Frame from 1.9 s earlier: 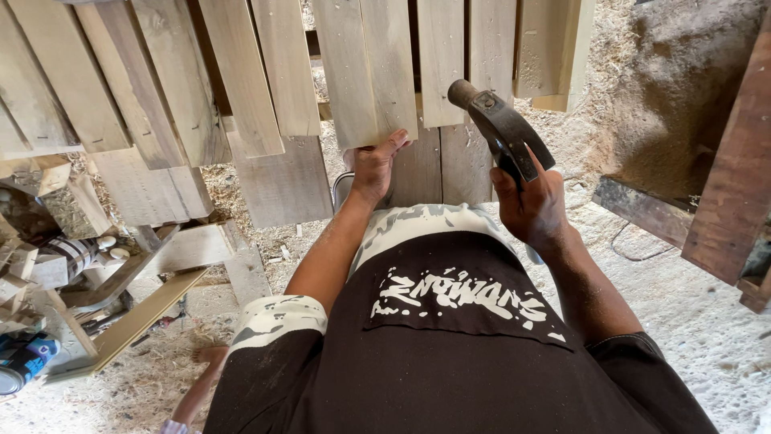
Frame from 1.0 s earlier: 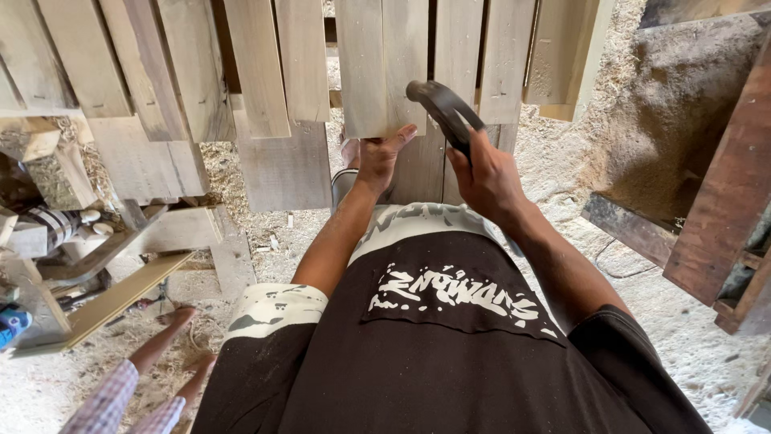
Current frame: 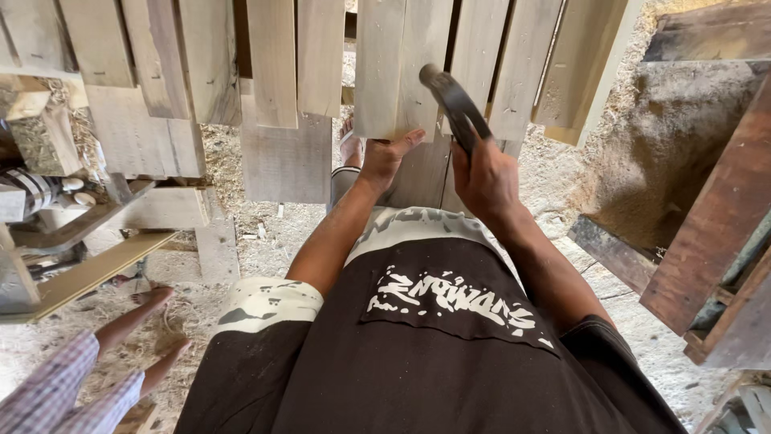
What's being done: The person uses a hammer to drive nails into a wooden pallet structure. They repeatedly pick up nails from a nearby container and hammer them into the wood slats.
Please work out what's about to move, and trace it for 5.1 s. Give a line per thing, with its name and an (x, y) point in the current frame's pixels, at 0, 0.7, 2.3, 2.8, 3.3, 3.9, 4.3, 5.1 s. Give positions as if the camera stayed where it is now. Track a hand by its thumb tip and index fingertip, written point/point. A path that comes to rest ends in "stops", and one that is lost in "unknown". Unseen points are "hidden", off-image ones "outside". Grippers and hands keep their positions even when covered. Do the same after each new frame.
claw hammer with black handle: (464, 121) (456, 146) (473, 215) (454, 216) (473, 230) (479, 229) (466, 220) (477, 225)
pale wooden slat: (378, 68) (378, 68) (378, 68) (378, 68) (378, 68) (378, 68) (378, 68) (389, 44)
right hand: (454, 144)/(465, 130) (454, 161)/(456, 146) (453, 229)/(457, 230) (435, 227)/(444, 235) (457, 237)/(465, 245) (465, 241)/(473, 252) (455, 231)/(466, 235) (463, 236)/(472, 240)

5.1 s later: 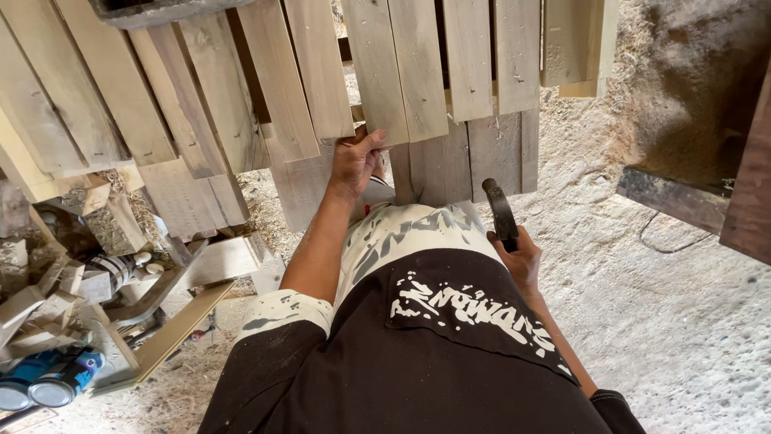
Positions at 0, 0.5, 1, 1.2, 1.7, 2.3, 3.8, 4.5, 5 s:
claw hammer with black handle: (504, 221) (499, 214) (491, 196) (491, 198) (491, 201) (482, 192) (445, 190) (461, 183) (459, 179)
pale wooden slat: (376, 70) (386, 68) (410, 79) (411, 75) (409, 71) (397, 60) stops
tan wooden slat: (279, 80) (279, 80) (279, 80) (279, 80) (279, 80) (279, 80) (279, 80) (309, 78) (307, 82)
left hand: (380, 133)/(380, 125) (390, 138)/(386, 139) (410, 142)/(408, 127) (413, 141)/(412, 133) (410, 141)/(408, 133) (404, 137)/(399, 135) (343, 183)/(352, 178) (328, 145)/(328, 146) (323, 149)/(323, 141)
right hand: (491, 234)/(501, 237) (494, 221)/(493, 228) (488, 172)/(479, 189) (488, 175)/(478, 194) (486, 174)/(478, 193) (470, 206)/(477, 202) (432, 193)/(434, 179) (443, 186)/(446, 175) (445, 184)/(446, 174)

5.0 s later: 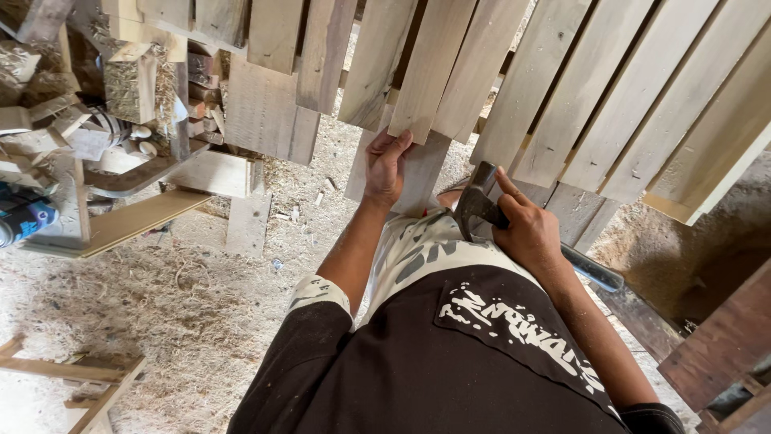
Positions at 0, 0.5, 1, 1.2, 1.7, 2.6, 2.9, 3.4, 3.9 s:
light wooden slat: (477, 69) (477, 69) (481, 74) (480, 73) (483, 76) (495, 80) (519, 80) (592, 93) (592, 93)
left hand: (406, 135)/(409, 128) (401, 131)/(402, 133) (442, 137)/(440, 135) (445, 136)/(436, 136) (448, 138)/(442, 138) (453, 139)/(447, 140) (449, 138)/(445, 141) (471, 152)/(476, 147) (470, 145)/(477, 141)

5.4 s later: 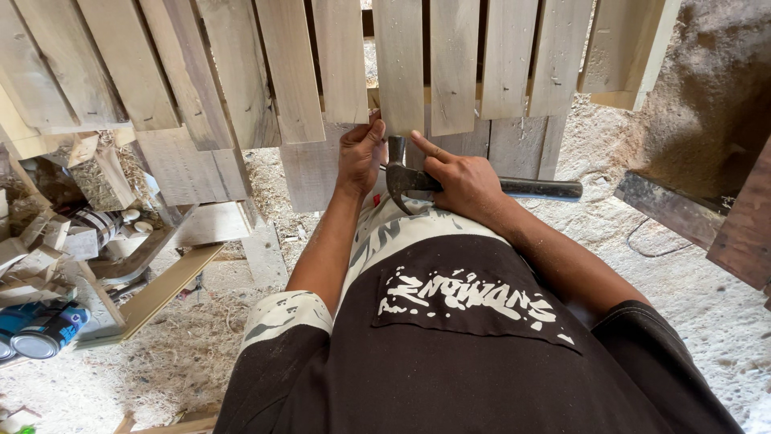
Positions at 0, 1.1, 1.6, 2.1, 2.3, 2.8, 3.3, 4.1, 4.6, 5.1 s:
claw hammer with black handle: (455, 183) (460, 182) (459, 189) (458, 188) (455, 186) (455, 182) (457, 183) (495, 130) (450, 124) (454, 132)
small metal nail: hidden (367, 165) (375, 122) (385, 105) (383, 99) (385, 103) (388, 103) (394, 100) (394, 92) (397, 93)
left hand: (379, 124)/(385, 112) (357, 161)/(369, 156) (386, 121)/(382, 124) (389, 107)/(393, 105) (391, 99)/(394, 99) (389, 97)/(395, 95) (391, 97)/(396, 97) (391, 96)/(397, 95) (388, 94)/(396, 90) (386, 98)/(394, 88)
right hand: (439, 190)/(440, 179) (442, 187)/(444, 179) (441, 195)/(440, 185) (436, 192)/(441, 185) (440, 192)/(444, 181) (440, 190)/(443, 180) (443, 190)/(444, 179) (471, 144)/(476, 131) (437, 150)/(441, 135) (441, 155)/(442, 136)

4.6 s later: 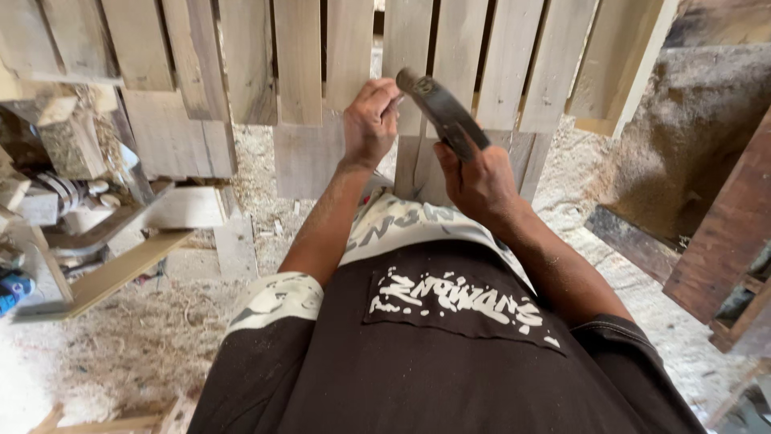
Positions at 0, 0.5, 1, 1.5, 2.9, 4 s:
claw hammer with black handle: (455, 127) (460, 133) (504, 147) (527, 162) (498, 139) (507, 157)
left hand: (395, 95)/(404, 92) (394, 98)/(404, 89) (398, 126)/(391, 113) (392, 129)/(382, 131) (387, 126)/(381, 106) (389, 121)/(388, 116)
right hand: (440, 150)/(446, 136) (445, 154)/(448, 135) (489, 158)/(488, 143) (512, 177)/(512, 176) (484, 156)/(485, 144) (450, 155)/(455, 141)

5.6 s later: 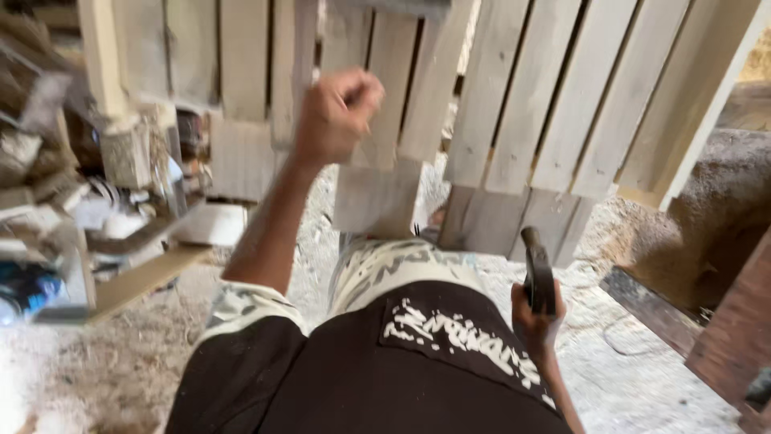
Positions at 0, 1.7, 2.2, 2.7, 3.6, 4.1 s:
claw hammer with black handle: (538, 277) (505, 271) (493, 267) (500, 281) (498, 242) (497, 241)
small metal nail: hidden hidden hidden outside (392, 135) (399, 122)
right hand: (518, 282)/(526, 284) (483, 276)/(500, 276) (487, 282)/(500, 278) (496, 289)/(507, 282) (485, 255)/(500, 248) (482, 254)/(496, 250)

